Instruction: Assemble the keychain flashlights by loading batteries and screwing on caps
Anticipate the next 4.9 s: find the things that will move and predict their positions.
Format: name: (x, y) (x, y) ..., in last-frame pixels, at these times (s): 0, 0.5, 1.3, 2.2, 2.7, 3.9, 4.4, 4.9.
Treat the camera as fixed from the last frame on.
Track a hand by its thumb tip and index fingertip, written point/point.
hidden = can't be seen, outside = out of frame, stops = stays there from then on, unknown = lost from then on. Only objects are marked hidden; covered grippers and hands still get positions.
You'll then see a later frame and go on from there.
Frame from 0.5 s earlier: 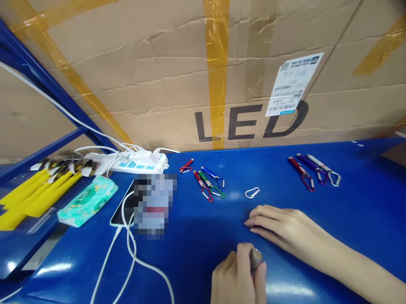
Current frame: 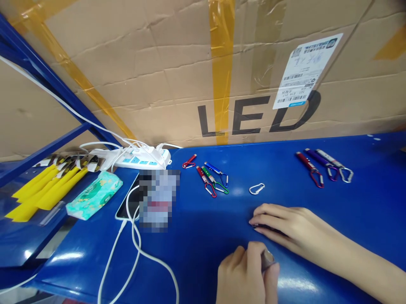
silver flashlight body: (266, 259) (259, 260) (267, 265) (270, 270) (270, 271) (266, 267) stops
small silver end cap: hidden hidden (257, 228) (256, 223) (257, 224) (251, 217) hidden hidden
left hand: (255, 261)/(268, 265) (254, 260)/(263, 264) (262, 264)/(271, 270) (264, 269)/(275, 275) (266, 270)/(275, 274) (263, 267)/(272, 271) (263, 265)/(272, 270) (262, 265)/(272, 267)
right hand: (262, 224)/(252, 228) (264, 222)/(250, 227) (259, 226)/(255, 229) (259, 223)/(252, 224) (260, 225)/(256, 226) (261, 222)/(252, 216) (262, 223)/(245, 219) (266, 220)/(248, 221)

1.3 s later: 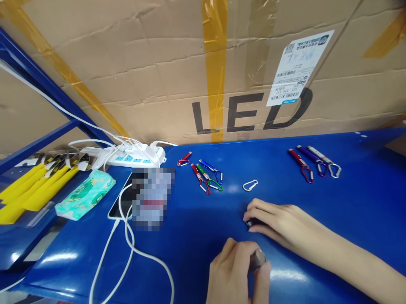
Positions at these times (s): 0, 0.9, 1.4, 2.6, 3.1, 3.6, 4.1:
small silver end cap: (249, 224) (248, 218) (249, 219) (243, 213) hidden hidden hidden
right hand: (251, 222)/(247, 225) (251, 218)/(244, 219) (252, 220)/(248, 222) (252, 217)/(245, 212) (253, 218)/(238, 215) (257, 215)/(241, 217) (277, 216)/(241, 212)

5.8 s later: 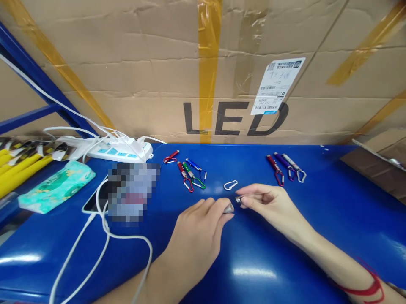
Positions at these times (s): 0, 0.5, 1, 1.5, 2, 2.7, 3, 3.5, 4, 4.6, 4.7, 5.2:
silver flashlight body: (228, 209) (230, 208) (235, 220) (238, 219) (230, 208) (232, 214) (235, 218) (235, 214) (232, 214) (235, 219) stops
small silver end cap: (239, 199) (240, 208) (241, 218) (242, 217) (237, 208) (239, 214) (240, 216) (239, 213) (237, 212) (239, 217) stops
left hand: (224, 209)/(230, 212) (229, 207)/(234, 215) (233, 217)/(234, 228) (233, 213)/(236, 224) (227, 208)/(237, 210) (229, 212)/(237, 220) (231, 214)/(237, 224) (232, 213)/(239, 215) (228, 212)/(238, 215) (231, 218)/(235, 229) (231, 220)/(235, 231) (232, 217)/(235, 225)
right hand: (239, 199)/(236, 195) (238, 210)/(241, 209) (238, 214)/(244, 222) (238, 224)/(251, 228) (238, 211)/(239, 204) (241, 208)/(241, 215) (234, 212)/(242, 219) (235, 214)/(242, 221) (248, 207)/(241, 213) (242, 209)/(242, 217) (242, 210)/(243, 219) (236, 211)/(241, 220)

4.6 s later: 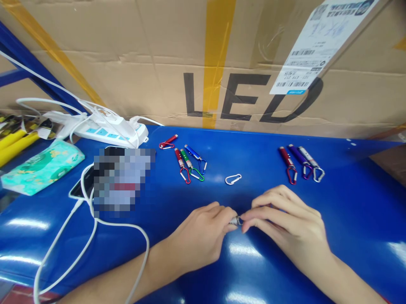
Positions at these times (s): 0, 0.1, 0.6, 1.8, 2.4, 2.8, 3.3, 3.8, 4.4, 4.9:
silver flashlight body: (233, 221) (234, 222) (235, 221) (231, 213) (232, 224) (232, 227) (231, 224) (232, 222) (231, 223) (233, 227)
left hand: (229, 220)/(233, 232) (229, 222)/(232, 234) (231, 220)/(234, 227) (228, 214)/(238, 220) (233, 225)/(232, 233) (231, 226)/(231, 237) (231, 223)/(233, 236) (233, 224)/(237, 236) (231, 223)/(233, 236) (229, 225)/(231, 240)
right hand: (244, 213)/(244, 222) (244, 214)/(243, 225) (236, 212)/(241, 224) (238, 214)/(240, 215) (239, 223)/(244, 230) (244, 225)/(241, 239) (242, 220)/(248, 244) (238, 218)/(248, 244) (237, 218)/(247, 244) (233, 231)/(251, 253)

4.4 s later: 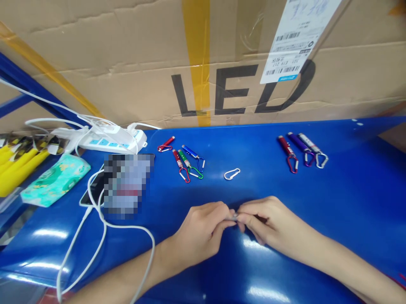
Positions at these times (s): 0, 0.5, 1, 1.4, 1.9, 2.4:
silver flashlight body: (230, 218) (232, 221) (235, 225) (236, 228) (236, 225) (236, 222)
small silver end cap: (235, 217) (239, 223) (243, 228) (242, 228) (240, 227) (239, 222)
left hand: (230, 218)/(233, 230) (228, 219)/(232, 234) (235, 225)/(237, 239) (236, 228)/(232, 241) (228, 224)/(233, 237) (230, 221)/(237, 231)
right hand: (235, 212)/(247, 237) (232, 225)/(251, 245) (233, 230)/(246, 251) (233, 231)/(250, 256) (234, 222)/(258, 251) (234, 214)/(250, 248)

